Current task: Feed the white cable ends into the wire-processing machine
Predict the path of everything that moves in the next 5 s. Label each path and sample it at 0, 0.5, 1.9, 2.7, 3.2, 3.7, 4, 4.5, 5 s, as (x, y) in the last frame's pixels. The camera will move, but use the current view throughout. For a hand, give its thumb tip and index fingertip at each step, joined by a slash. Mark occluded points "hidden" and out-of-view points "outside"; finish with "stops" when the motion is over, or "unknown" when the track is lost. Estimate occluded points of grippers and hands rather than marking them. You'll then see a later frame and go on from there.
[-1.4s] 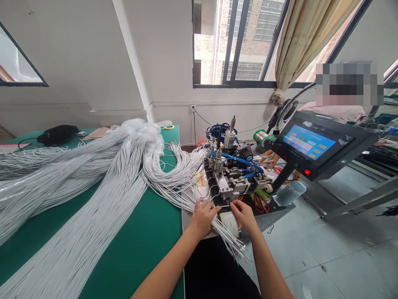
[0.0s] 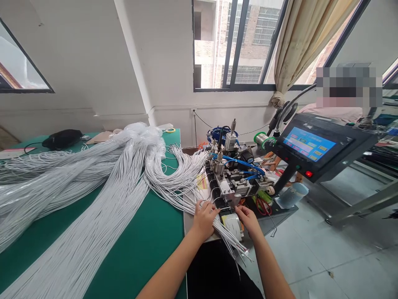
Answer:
single white cable: (225, 208) (219, 198) hidden hidden hidden hidden hidden hidden hidden
right hand: (235, 207)/(237, 214) (239, 206)/(240, 214) (238, 206)/(240, 214) (237, 207)/(238, 214) (236, 211)/(236, 215) (227, 229)/(215, 226) (226, 227)/(215, 224) (225, 226)/(215, 224) (225, 222)/(219, 220)

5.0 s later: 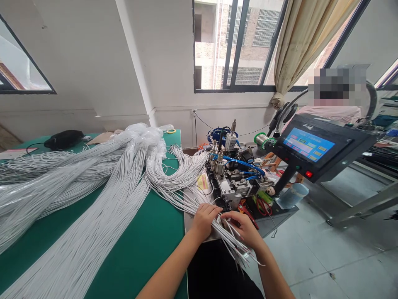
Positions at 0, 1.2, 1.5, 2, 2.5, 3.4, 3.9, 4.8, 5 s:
single white cable: (226, 222) (230, 220) (227, 213) (229, 212) (228, 214) (227, 211) (226, 212) (226, 211) (226, 208)
left hand: (215, 215)/(223, 210) (214, 218)/(222, 215) (214, 215)/(223, 210) (218, 216)/(220, 217) (219, 217)/(220, 220) (213, 220)/(223, 211) (217, 213)/(218, 217) (217, 214)/(220, 214) (214, 214)/(221, 210)
right hand: (226, 222)/(220, 219) (226, 221)/(222, 219) (233, 213)/(231, 211) (243, 204)/(240, 202) (238, 206)/(235, 206) (236, 205)/(233, 205) (240, 203)/(235, 209) (234, 205)/(235, 211) (233, 205)/(234, 211)

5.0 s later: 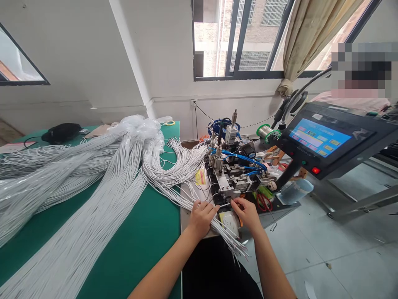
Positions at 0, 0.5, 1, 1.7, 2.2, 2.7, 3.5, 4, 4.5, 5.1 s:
single white cable: (224, 205) (224, 204) (224, 205) (223, 205) (217, 198) hidden hidden hidden hidden hidden
right hand: (232, 202)/(233, 208) (231, 202)/(233, 208) (231, 201)/(233, 208) (231, 202)/(234, 209) (238, 204)/(238, 211) (229, 224)/(227, 226) (234, 210)/(233, 209) stops

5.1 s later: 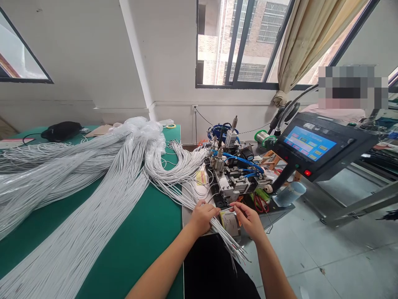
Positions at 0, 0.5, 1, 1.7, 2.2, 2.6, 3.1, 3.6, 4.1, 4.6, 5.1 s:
right hand: (235, 207)/(230, 206) (233, 207)/(228, 207) (233, 207)/(227, 204) (231, 205)/(229, 207) (231, 200)/(230, 204) stops

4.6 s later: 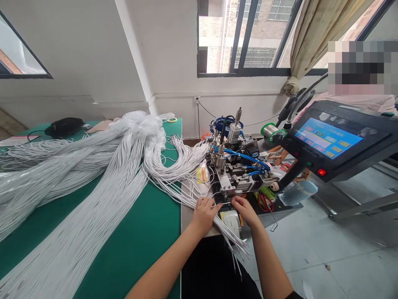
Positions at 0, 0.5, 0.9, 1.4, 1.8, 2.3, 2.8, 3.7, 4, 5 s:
single white cable: (226, 203) (225, 204) (224, 205) (216, 194) hidden hidden hidden hidden hidden hidden
left hand: (215, 207)/(222, 204) (213, 209)/(221, 204) (211, 212)/(219, 204) (212, 209)/(221, 205) (213, 213)/(221, 204) (217, 215)/(219, 215) (211, 212)/(214, 215) (211, 211)/(219, 205) (210, 212)/(219, 206) (209, 215)/(219, 206)
right hand: (231, 201)/(234, 206) (233, 202)/(235, 208) (237, 204)/(238, 209) (237, 208)/(237, 210) (239, 227)/(233, 219) (239, 205)/(237, 203) (236, 204)/(232, 203) (231, 200)/(234, 207) stops

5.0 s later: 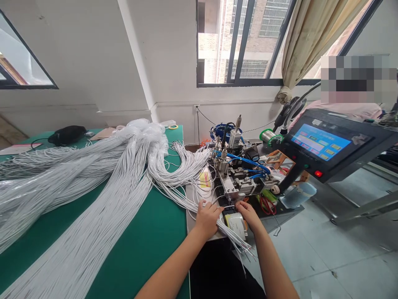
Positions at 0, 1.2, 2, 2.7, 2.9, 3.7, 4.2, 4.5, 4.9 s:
single white cable: (229, 207) (229, 205) (232, 209) (232, 206) (231, 206) (228, 206) (228, 207) (221, 198) hidden
right hand: (235, 204)/(238, 210) (237, 203)/(236, 207) (239, 204)/(237, 202) (240, 202)/(236, 202) (239, 202)/(235, 204) (235, 204)/(238, 210) (237, 205)/(239, 214) (242, 206)/(243, 214) (242, 246)/(240, 246)

